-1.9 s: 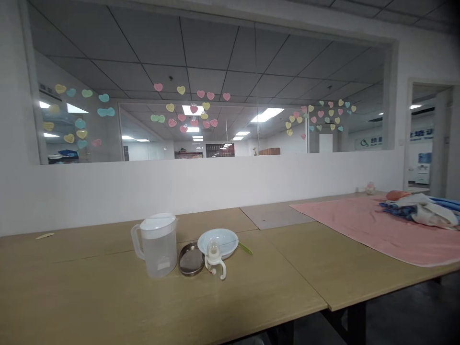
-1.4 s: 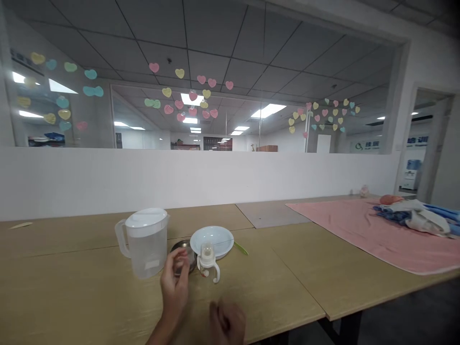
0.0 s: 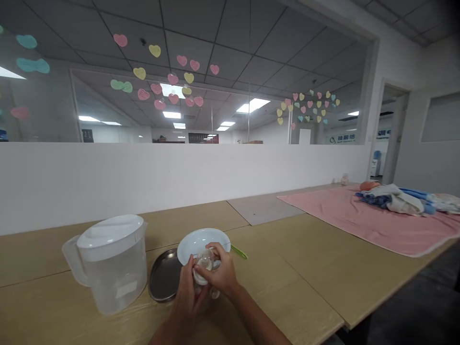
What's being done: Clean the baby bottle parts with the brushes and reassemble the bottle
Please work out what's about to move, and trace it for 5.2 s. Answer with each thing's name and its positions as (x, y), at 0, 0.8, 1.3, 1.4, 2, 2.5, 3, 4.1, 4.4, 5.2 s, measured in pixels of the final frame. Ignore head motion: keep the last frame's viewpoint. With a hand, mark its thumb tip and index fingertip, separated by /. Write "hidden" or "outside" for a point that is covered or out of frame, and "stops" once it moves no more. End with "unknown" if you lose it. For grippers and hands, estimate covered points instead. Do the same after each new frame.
clear dome bottle cap: (205, 260) (213, 255) (218, 251) (219, 251) (224, 246) (217, 248) (213, 255) (210, 258) (210, 259) hidden
left hand: (202, 281)/(191, 256) (206, 283)/(194, 256) (206, 283)/(199, 259) (206, 284)/(202, 260) (204, 282)/(200, 262) (203, 282)/(201, 265) (204, 280)/(201, 268) (206, 274)/(205, 267) (206, 271)/(203, 268) (205, 269)/(201, 264)
right hand: (197, 269)/(205, 251) (209, 259)/(215, 242) (213, 258)/(221, 240) (215, 256)/(223, 239) (224, 244)/(228, 235) (210, 251)/(214, 237) (207, 256)/(211, 246) (209, 257)/(203, 254) (208, 256)/(204, 254) (210, 250)/(205, 254)

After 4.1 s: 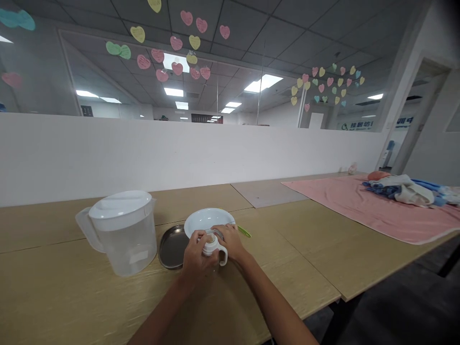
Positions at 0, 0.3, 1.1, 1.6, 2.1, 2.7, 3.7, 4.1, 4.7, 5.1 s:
white screw collar ring: (211, 243) (210, 244) (208, 245) (211, 241) (213, 241) (213, 245) (244, 210) (244, 210) (231, 217) (224, 226)
translucent bottle nipple: (210, 239) (209, 239) (208, 239) (211, 235) (213, 235) (214, 243) (252, 212) (252, 212) (233, 218) (223, 228)
left hand: (214, 249)/(213, 242) (214, 246)/(211, 243) (213, 244)/(209, 240) (215, 251)/(204, 233) (217, 254)/(205, 230) (219, 250)/(205, 231) (219, 249)/(210, 232) stops
right hand: (215, 234)/(210, 231) (215, 233)/(211, 231) (217, 228)/(212, 231) (203, 251)/(208, 236) (205, 253)/(210, 236) (223, 230)/(220, 216) (248, 211)/(246, 207) (247, 211)/(246, 210) (229, 219)/(234, 211) (219, 232)/(224, 221)

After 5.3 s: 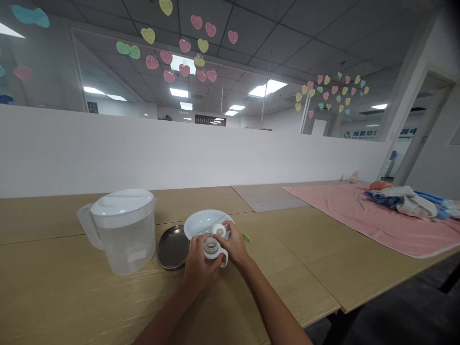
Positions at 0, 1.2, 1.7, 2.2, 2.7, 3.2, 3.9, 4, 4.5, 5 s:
white screw collar ring: (220, 231) (230, 225) (230, 227) (233, 229) (234, 228) (236, 223) (231, 222) (231, 222) (232, 221) (230, 227)
translucent bottle nipple: (219, 233) hidden hidden hidden (237, 221) (237, 227) (232, 230) (232, 230) (232, 230) hidden
right hand: (215, 236)/(221, 226) (227, 224)/(231, 219) (228, 224)/(226, 223) (230, 223)/(227, 224) (230, 221)/(230, 230) (227, 223)/(229, 218) (230, 225)/(224, 222) stops

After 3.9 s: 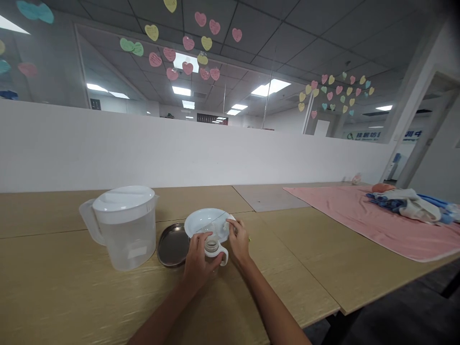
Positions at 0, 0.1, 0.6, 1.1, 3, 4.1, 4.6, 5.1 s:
white screw collar ring: (231, 221) (231, 221) (232, 220) (230, 226) (215, 236) stops
clear pitcher with white lid: (127, 227) (127, 227) (127, 227) (127, 227) (149, 218) (158, 220) (145, 222) (131, 224)
yellow sponge brush with green handle: (247, 237) (247, 237) (247, 237) (247, 237) hidden hidden (238, 230) (236, 218)
left hand: (219, 250)/(213, 235) (219, 250)/(212, 235) (219, 250)/(212, 235) (219, 250)/(212, 235) (156, 236)/(128, 222) (163, 236)/(134, 223) unknown
right hand: (231, 224)/(225, 221) (230, 224)/(225, 221) (231, 225)/(226, 224) (229, 225)/(226, 221) (227, 227)/(224, 228) (228, 228)/(224, 228) (240, 231)/(243, 227) (242, 234)/(239, 229)

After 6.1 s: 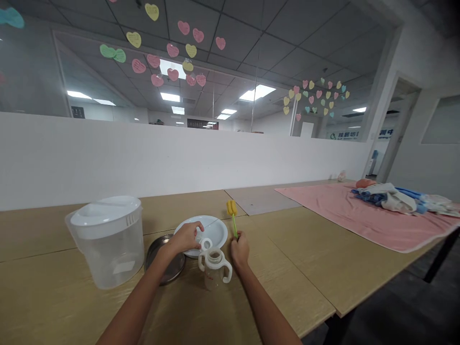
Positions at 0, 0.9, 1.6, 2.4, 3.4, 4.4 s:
yellow sponge brush with green handle: (234, 219) (221, 214) (216, 215) (216, 216) stops
thin clear straw with white weighted tip: (207, 226) (194, 231) (193, 222) (195, 210) stops
left hand: (198, 245)/(203, 233) (199, 210)/(174, 196) (198, 209)/(190, 200) (197, 204)/(192, 199) (197, 205)/(195, 201) (200, 210)/(201, 208)
right hand: (237, 239)/(236, 233) (230, 233)/(226, 226) (227, 232)/(224, 227) (225, 234)/(223, 229) stops

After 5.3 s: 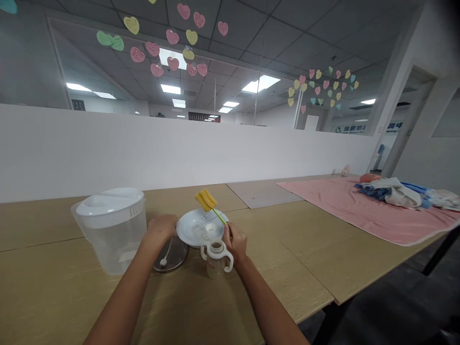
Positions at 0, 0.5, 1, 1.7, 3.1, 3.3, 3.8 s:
clear dome bottle cap: (199, 231) (198, 230) (197, 229) (198, 206) (203, 202) (204, 203) (196, 214)
yellow sponge brush with green handle: (214, 211) (214, 210) (213, 210) (218, 208) (216, 216) (216, 217) (209, 222)
left hand: (174, 233)/(175, 231) (193, 234)/(201, 236) (194, 234)/(196, 228) (201, 213)/(197, 196) (201, 209)/(206, 191) (205, 209)/(207, 192) (199, 203)/(190, 214)
right hand: (227, 227)/(223, 226) (227, 227)/(223, 226) (227, 227)/(223, 226) (230, 225)/(225, 224) (228, 230)/(226, 237) stops

